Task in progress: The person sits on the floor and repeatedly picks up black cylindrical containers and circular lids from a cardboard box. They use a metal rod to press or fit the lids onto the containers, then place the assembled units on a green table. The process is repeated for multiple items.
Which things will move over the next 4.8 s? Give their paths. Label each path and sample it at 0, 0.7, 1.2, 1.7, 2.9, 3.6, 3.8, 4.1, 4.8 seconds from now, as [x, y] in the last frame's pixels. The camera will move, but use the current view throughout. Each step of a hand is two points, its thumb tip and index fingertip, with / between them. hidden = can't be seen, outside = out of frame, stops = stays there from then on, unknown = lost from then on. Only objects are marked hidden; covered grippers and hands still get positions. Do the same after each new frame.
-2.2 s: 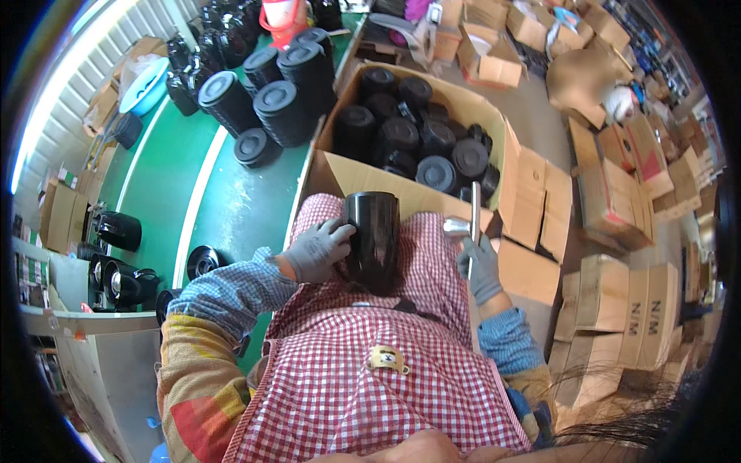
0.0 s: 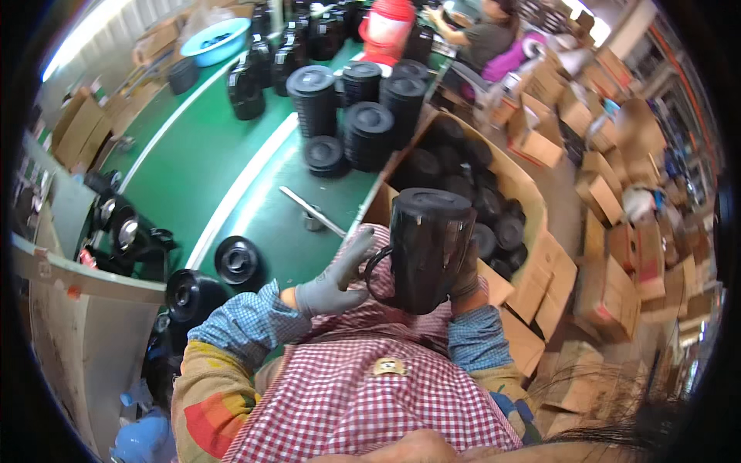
black thermos jug: [428, 249] [428, 306] stops
metal T-handle wrench: [313, 214] [307, 216] [446, 256] [452, 275] [479, 258] [470, 269] [460, 267] [445, 269] [453, 276]
left hand: [367, 291]/[383, 247] [308, 216]/[314, 192] [420, 249]/[417, 236] [440, 273]/[440, 267] [471, 291]/[479, 269] [455, 305]/[442, 302] [453, 260]/[449, 262] [451, 281]/[430, 280] [428, 275]/[433, 271]
right hand: [473, 242]/[433, 218] [459, 299]/[455, 285] [466, 269]/[467, 236] [465, 282]/[457, 268] [521, 243]/[459, 229] [470, 291]/[465, 280] [455, 295]/[461, 275] [446, 287]/[451, 271] [465, 282]/[445, 270]

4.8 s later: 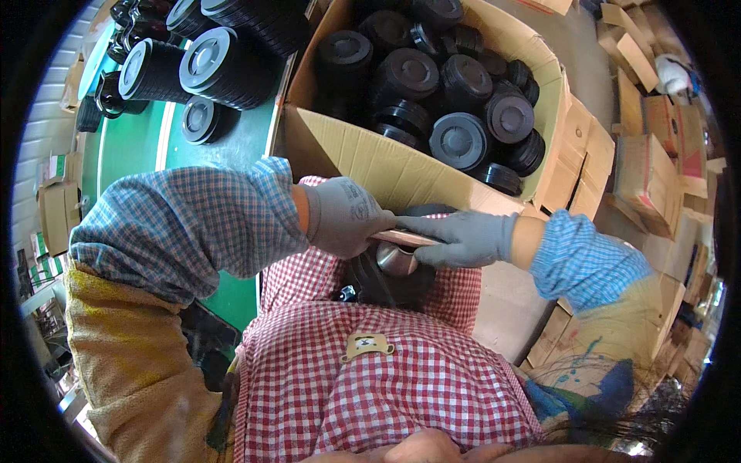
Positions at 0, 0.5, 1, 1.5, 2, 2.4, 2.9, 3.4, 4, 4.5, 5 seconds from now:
black thermos jug: [390, 272] [390, 272] [371, 268] [275, 232] [114, 138] [106, 136] [114, 122] stops
metal T-handle wrench: [399, 242] [404, 234] [487, 243] [441, 220] [216, 190] [211, 194] stops
black thermos jug: [121, 281] [121, 281] [121, 281] [121, 281] [121, 281] [121, 281] [121, 280] [168, 280] [386, 283] [373, 273] [376, 282]
left hand: [364, 243]/[376, 230] [402, 214]/[417, 202] [318, 310]/[331, 304] [248, 261]/[246, 243] [116, 147]/[119, 149] [128, 132]/[124, 134] [130, 273]/[117, 273] [185, 294]/[168, 292] [339, 287]/[346, 283] [299, 204]/[301, 174] [203, 82]/[195, 61]
right hand: [415, 256]/[393, 224] [389, 251]/[393, 237] [483, 246]/[481, 233] [453, 238]/[465, 194] [242, 198]/[224, 173] [282, 194]/[273, 167] [348, 192]/[341, 163] [342, 252]/[333, 197] [413, 256]/[409, 226] [378, 283]/[392, 242] [398, 267]/[403, 220]

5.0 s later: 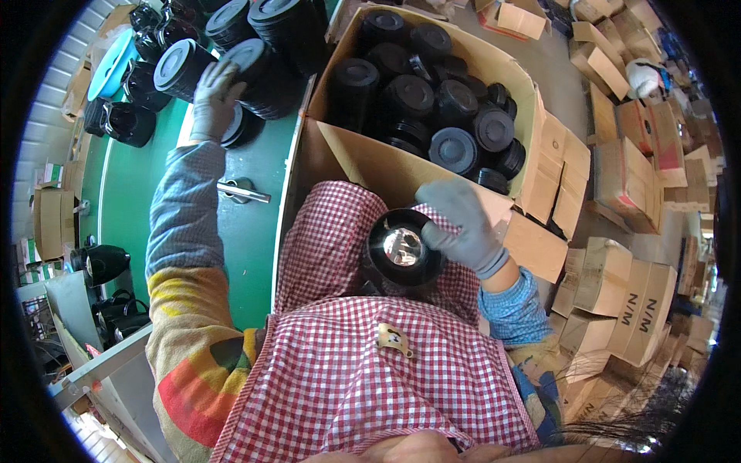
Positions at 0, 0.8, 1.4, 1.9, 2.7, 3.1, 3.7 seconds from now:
black thermos jug: [403, 253] [401, 281] [401, 278] [400, 278] [416, 270] [397, 281] [406, 273]
round black lid: [243, 60] [410, 267] [409, 259] [411, 259] [427, 263] [413, 259] [420, 252]
left hand: [241, 84]/[237, 63] [398, 230]/[415, 236] [400, 242]/[413, 240] [406, 238]/[414, 235] [410, 275]/[414, 198] [405, 251]/[404, 185] [407, 252]/[410, 191]
right hand: [422, 236]/[423, 199] [436, 258]/[423, 253] [428, 251]/[421, 251] [427, 244]/[422, 241] [434, 258]/[423, 224] [420, 290]/[413, 248] [430, 280]/[424, 235]

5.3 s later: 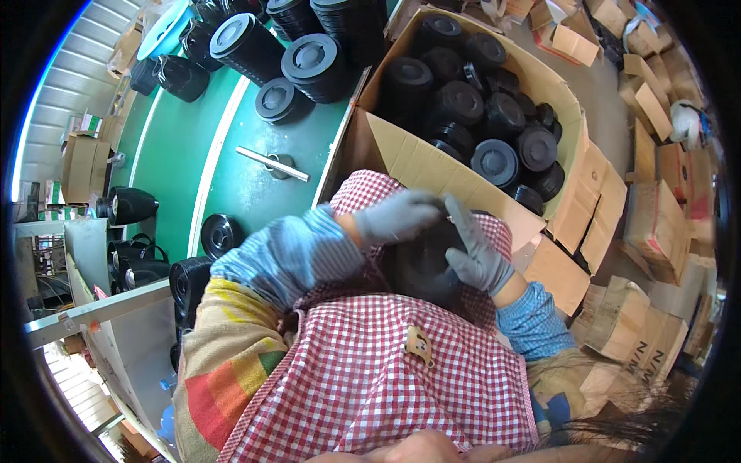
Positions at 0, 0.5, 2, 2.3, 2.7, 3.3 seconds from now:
metal T-handle wrench: [276, 164] [304, 150] [458, 236] [447, 227] [469, 220] [452, 215]
left hand: [430, 209]/[435, 201] [283, 159]/[278, 156] [437, 262]/[424, 242] [439, 193]/[424, 194] [440, 226]/[456, 212] [486, 303]/[481, 293]
right hand: [446, 264]/[448, 201] [494, 207]/[505, 161] [476, 254]/[442, 212] [460, 281]/[432, 207] [523, 215]/[461, 174] [449, 163]/[434, 199]

